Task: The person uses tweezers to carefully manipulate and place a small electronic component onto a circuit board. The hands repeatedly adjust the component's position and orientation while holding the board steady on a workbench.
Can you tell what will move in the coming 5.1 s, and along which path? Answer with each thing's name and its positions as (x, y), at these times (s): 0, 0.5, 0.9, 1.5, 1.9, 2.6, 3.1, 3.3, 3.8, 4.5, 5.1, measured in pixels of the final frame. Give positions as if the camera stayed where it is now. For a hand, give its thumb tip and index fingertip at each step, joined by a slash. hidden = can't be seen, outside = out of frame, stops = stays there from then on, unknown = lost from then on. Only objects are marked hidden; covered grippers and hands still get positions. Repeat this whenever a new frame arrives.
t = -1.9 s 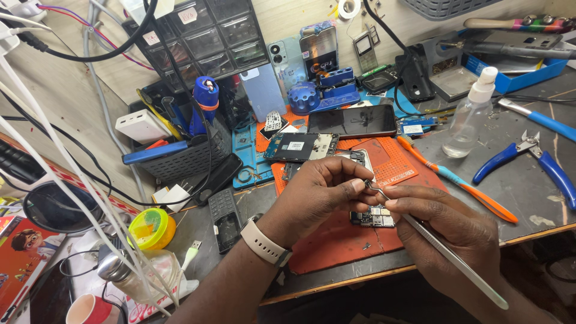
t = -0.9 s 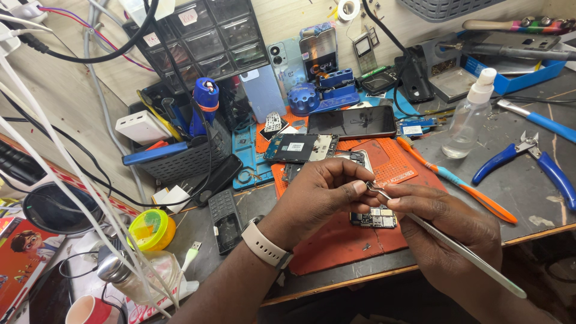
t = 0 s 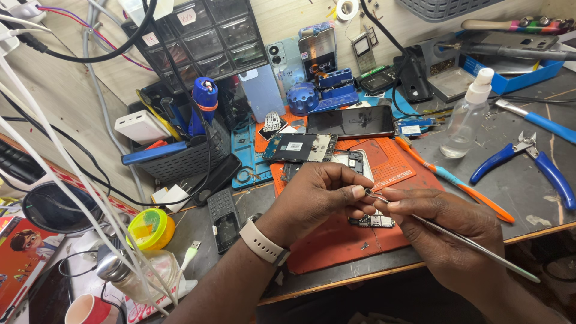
curved metal tweezers: (454, 236) (456, 238) (456, 239) (461, 233) (469, 232) (460, 236) (450, 246) (451, 247) (459, 241) (463, 237) (453, 247)
tiny dark electronic component: (367, 191) (369, 193) (368, 194) (358, 178) (361, 179) (373, 186) (372, 188) stops
left hand: (362, 189)/(372, 186) (360, 188)/(372, 188) (361, 184)/(371, 197) (350, 173)/(363, 175) (354, 177)/(365, 174) (366, 186)/(376, 182) (367, 188)/(374, 181) (368, 187)/(375, 182) stops
right hand: (399, 218)/(391, 208) (400, 224)/(392, 212) (401, 224)/(393, 214) (405, 214)/(399, 200) (408, 210)/(402, 200) (402, 212)/(398, 201) (398, 221)/(396, 204) (400, 222)/(395, 206) (399, 218)/(394, 203) (404, 212)/(398, 200) (397, 218)/(392, 203)

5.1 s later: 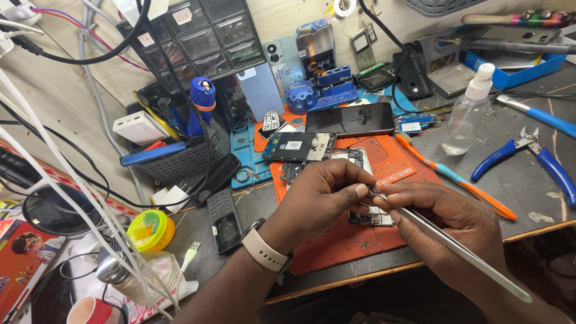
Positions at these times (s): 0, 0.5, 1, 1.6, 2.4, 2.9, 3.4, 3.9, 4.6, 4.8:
curved metal tweezers: (452, 245) (460, 240) (460, 238) (459, 238) (456, 237) (460, 238) (460, 238) (463, 229) (453, 234) (453, 235)
tiny dark electronic component: (372, 190) (373, 193) (370, 196) (369, 193) (369, 190) (369, 189) (370, 190) (368, 188) (348, 217) (349, 218)
left hand: (366, 187)/(374, 184) (366, 191)/(376, 189) (365, 192)/(376, 192) (362, 187)/(376, 190) (363, 185)/(373, 185) (364, 184)/(374, 184) (364, 186)/(375, 187) (360, 183)/(370, 182) (342, 218)/(346, 210) (343, 218)/(349, 211)
right hand: (395, 216)/(390, 201) (395, 218)/(390, 204) (397, 221)/(390, 209) (392, 220)/(387, 206) (393, 215)/(388, 200) (398, 213)/(391, 200) (400, 212)/(393, 199) (398, 207)/(395, 191) (383, 229)/(377, 214) (382, 231)/(374, 215)

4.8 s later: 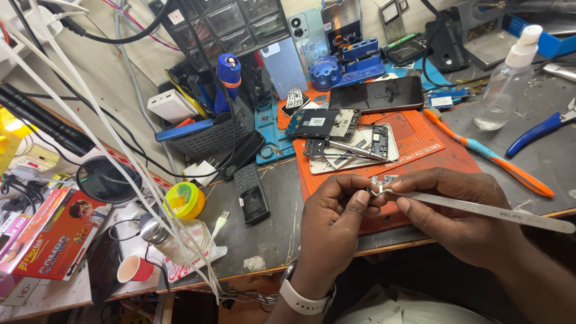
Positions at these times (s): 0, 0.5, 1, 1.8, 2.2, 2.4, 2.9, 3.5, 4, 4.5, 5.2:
curved metal tweezers: (481, 210) (476, 211) (476, 211) (477, 212) (475, 213) (482, 205) (466, 207) (461, 207) (476, 204) (478, 208) (473, 209)

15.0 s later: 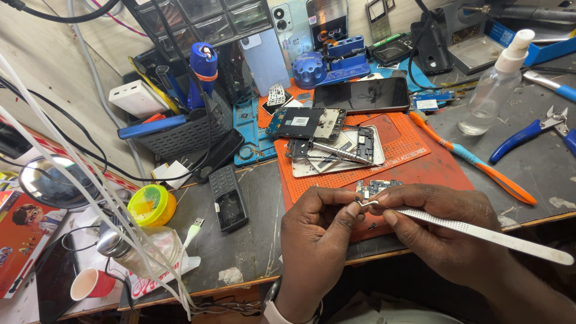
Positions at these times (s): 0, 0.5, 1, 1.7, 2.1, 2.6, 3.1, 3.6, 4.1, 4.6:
curved metal tweezers: (467, 228) (468, 228) (465, 226) (464, 227) (465, 228) (472, 225) (444, 239) (430, 204) (405, 145) (408, 158)
tiny dark electronic component: (359, 202) (358, 202) (358, 202) (358, 201) (358, 202) (359, 202) (371, 207) hidden hidden hidden
left hand: (355, 205)/(353, 200) (355, 205)/(353, 199) (355, 205)/(352, 199) (354, 204)/(352, 199) (355, 205)/(353, 199) (356, 205)/(355, 199) (371, 212)/(367, 208) (353, 211)/(355, 207) (352, 213)/(359, 207) (356, 218)/(362, 209)
right hand: (388, 218)/(382, 202) (390, 219)/(384, 201) (388, 217)/(380, 199) (387, 216)/(381, 199) (388, 220)/(380, 201) (395, 208)/(386, 191) (382, 214)/(381, 198) (383, 197)/(381, 181) (404, 182)/(406, 175) (405, 197)/(405, 179)

